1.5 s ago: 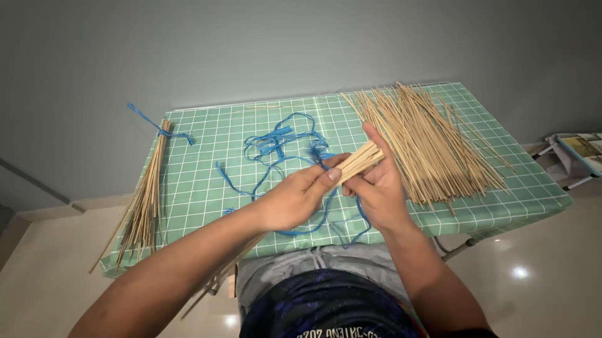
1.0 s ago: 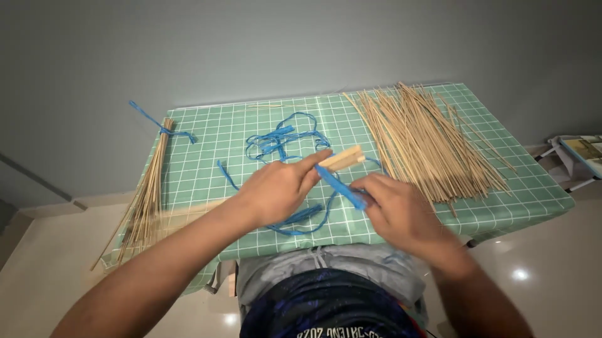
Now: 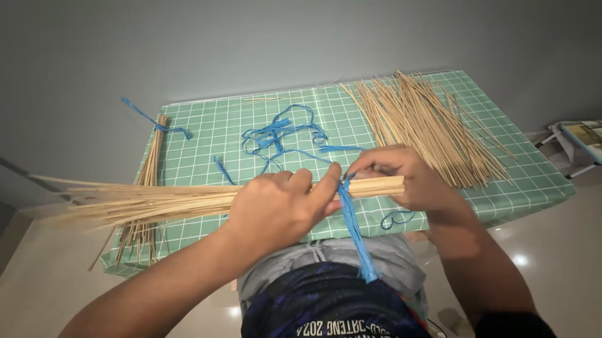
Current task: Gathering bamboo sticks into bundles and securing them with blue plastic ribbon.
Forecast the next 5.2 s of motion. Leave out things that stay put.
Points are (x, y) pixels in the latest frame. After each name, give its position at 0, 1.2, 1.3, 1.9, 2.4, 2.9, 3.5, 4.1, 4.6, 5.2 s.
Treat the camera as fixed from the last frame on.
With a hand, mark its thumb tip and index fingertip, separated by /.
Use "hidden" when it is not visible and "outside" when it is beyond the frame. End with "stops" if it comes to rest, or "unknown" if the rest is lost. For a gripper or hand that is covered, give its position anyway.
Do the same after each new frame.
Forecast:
bundle of bamboo sticks: (218, 199) (218, 197) (231, 196) (255, 170) (268, 180) (216, 189) (226, 193) (227, 194) (198, 212) (192, 199)
blue plastic ribbon: (345, 191) (339, 150) (333, 147) (333, 155) (333, 163) (321, 150) (343, 172) (351, 201) (331, 173) (341, 198)
left hand: (336, 197)/(333, 164) (325, 166)/(309, 156) (329, 162)/(316, 160) (321, 134)/(313, 149) (326, 145)/(330, 163) (315, 162)/(310, 152) (337, 183)/(332, 157) (339, 204)/(335, 181) (316, 174)/(314, 152) (307, 201)/(323, 178)
right hand: (360, 174)/(351, 179) (367, 190)/(361, 162) (488, 119)/(435, 85) (342, 164)/(334, 146) (349, 171)/(335, 163) (359, 168)/(351, 170) (338, 186)/(330, 197) (347, 188)/(347, 200) (339, 199)/(347, 199) (345, 198)/(355, 199)

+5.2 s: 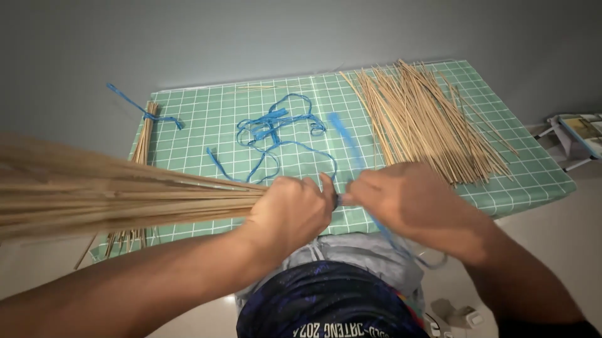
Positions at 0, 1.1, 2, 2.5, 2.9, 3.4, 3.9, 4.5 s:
bundle of bamboo sticks: (183, 197) (202, 178) (193, 199) (198, 194) (236, 196) (238, 200) (249, 203) (237, 211)
blue plastic ribbon: (340, 197) (366, 214) (343, 177) (359, 194) (383, 206) (364, 170) (362, 171) (359, 172)
left hand: (305, 200)/(321, 176) (367, 222)/(325, 203) (326, 176)/(312, 172) (350, 203)/(328, 184) (377, 215)/(352, 190) (357, 183)/(335, 175) (348, 178)/(336, 179) (347, 181)/(344, 168)
right hand: (345, 199)/(356, 199) (355, 184)/(351, 183) (361, 185)/(345, 188) (368, 179)/(363, 180) (393, 190)/(376, 197) (367, 189)/(358, 196) (363, 188)/(355, 194) (358, 191)/(352, 189)

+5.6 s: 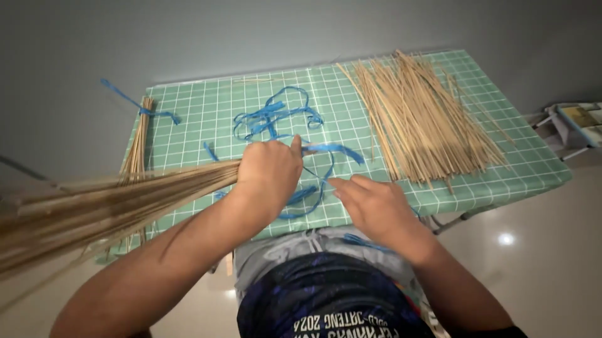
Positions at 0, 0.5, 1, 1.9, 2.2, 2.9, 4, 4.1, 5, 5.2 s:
bundle of bamboo sticks: (174, 188) (180, 199) (193, 199) (181, 201) (167, 204) (189, 191) (180, 190) (182, 183) (274, 237) (293, 238)
blue plastic ribbon: (310, 152) (335, 200) (346, 194) (326, 155) (313, 174) (338, 166) (332, 177) (340, 192) (334, 163) (331, 166)
left hand: (278, 163)/(293, 138) (306, 203)/(312, 191) (308, 189)/(322, 173) (310, 159)/(295, 133) (285, 179)/(286, 174) (320, 168)/(312, 149) (305, 179)/(314, 162) (317, 203)/(319, 200) (338, 174)/(331, 164) (335, 174)/(338, 167)
right hand: (337, 192)/(328, 185) (341, 161)/(343, 160) (346, 198)/(341, 186) (340, 199)/(329, 190) (361, 201)/(360, 202) (355, 199)/(346, 205) (361, 198)/(368, 204) (357, 193)/(364, 200) (347, 184)/(351, 190) (351, 171)/(344, 179)

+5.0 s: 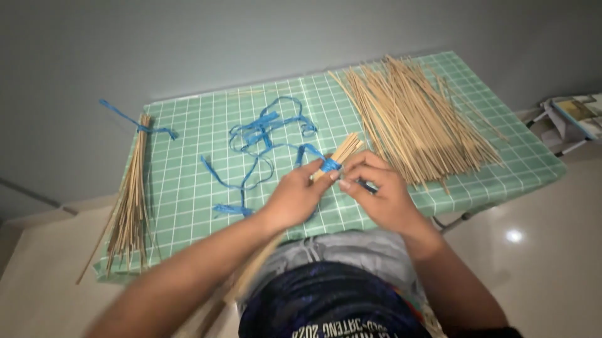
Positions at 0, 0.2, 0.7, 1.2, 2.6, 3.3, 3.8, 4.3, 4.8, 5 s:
bundle of bamboo sticks: (273, 242) (292, 242) (302, 219) (303, 233) (302, 228) (293, 222) (298, 230) (297, 219) stops
blue plastic ribbon: (330, 166) (327, 169) (321, 156) (324, 169) (318, 168) (311, 172) (316, 175) (319, 162) stops
left hand: (334, 177)/(328, 167) (332, 177)/(335, 170) (312, 164)/(317, 161) (315, 166)/(315, 156) (321, 174)/(320, 180) (315, 185)/(311, 186) (308, 172)/(313, 179) (313, 165)/(318, 173) (298, 155)/(309, 161) (299, 152)/(308, 163)
right hand: (343, 187)/(347, 192) (347, 173)/(340, 181) (331, 172)/(330, 162) (332, 162)/(336, 155) (320, 165)/(318, 166) (320, 179)/(320, 146) (314, 192)/(313, 168) (329, 176)/(324, 175) (347, 173)/(344, 190) (345, 174)/(345, 188)

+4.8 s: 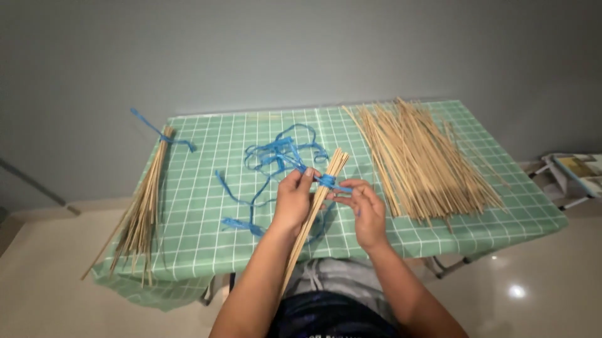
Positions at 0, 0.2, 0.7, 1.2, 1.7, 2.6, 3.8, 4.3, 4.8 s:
bundle of bamboo sticks: (304, 233) (304, 231) (299, 220) (297, 212) (301, 213) (152, 189) (167, 194) stops
blue plastic ribbon: (326, 181) (325, 180) (321, 164) (326, 145) (363, 116) (163, 130) (176, 133) stops
left hand: (308, 171)/(318, 178) (308, 168)/(317, 180) (302, 159)/(311, 166) (315, 146)/(325, 153) (297, 272)/(293, 234) (161, 196)/(151, 183) (286, 221)/(271, 205) stops
right hand: (356, 191)/(352, 208) (354, 192)/(353, 206) (338, 202)/(331, 206) (283, 270)/(277, 248) (295, 212)/(300, 195) (313, 229)/(318, 194) (402, 171)/(408, 167) (412, 170)/(425, 166) (419, 167)/(422, 167)

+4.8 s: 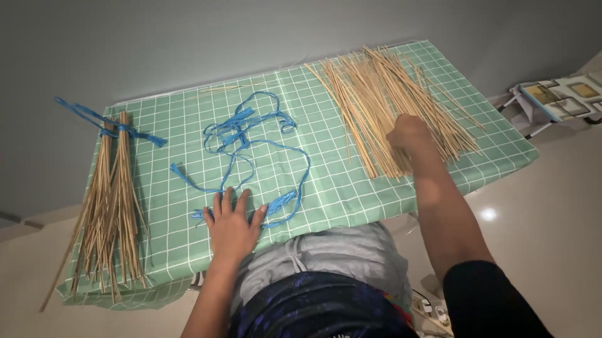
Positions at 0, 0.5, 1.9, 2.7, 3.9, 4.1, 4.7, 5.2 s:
bundle of bamboo sticks: (388, 108) (391, 100) (388, 65) (248, 76) (346, 86) (350, 83) (339, 85) (351, 86)
left hand: (265, 207)/(248, 192) (265, 205)/(248, 192) (268, 194)/(255, 179) (266, 61)/(278, 75) (358, 130)/(352, 134) (349, 142)/(346, 149) (343, 156)/(339, 153) (333, 172)/(327, 169)
right hand: (399, 133)/(401, 134) (408, 121)/(411, 117) (386, 94)/(381, 102) (297, 150)/(298, 141) (300, 156)/(311, 130) (306, 154)/(314, 133) (328, 152)/(324, 147) (325, 156)/(320, 151)

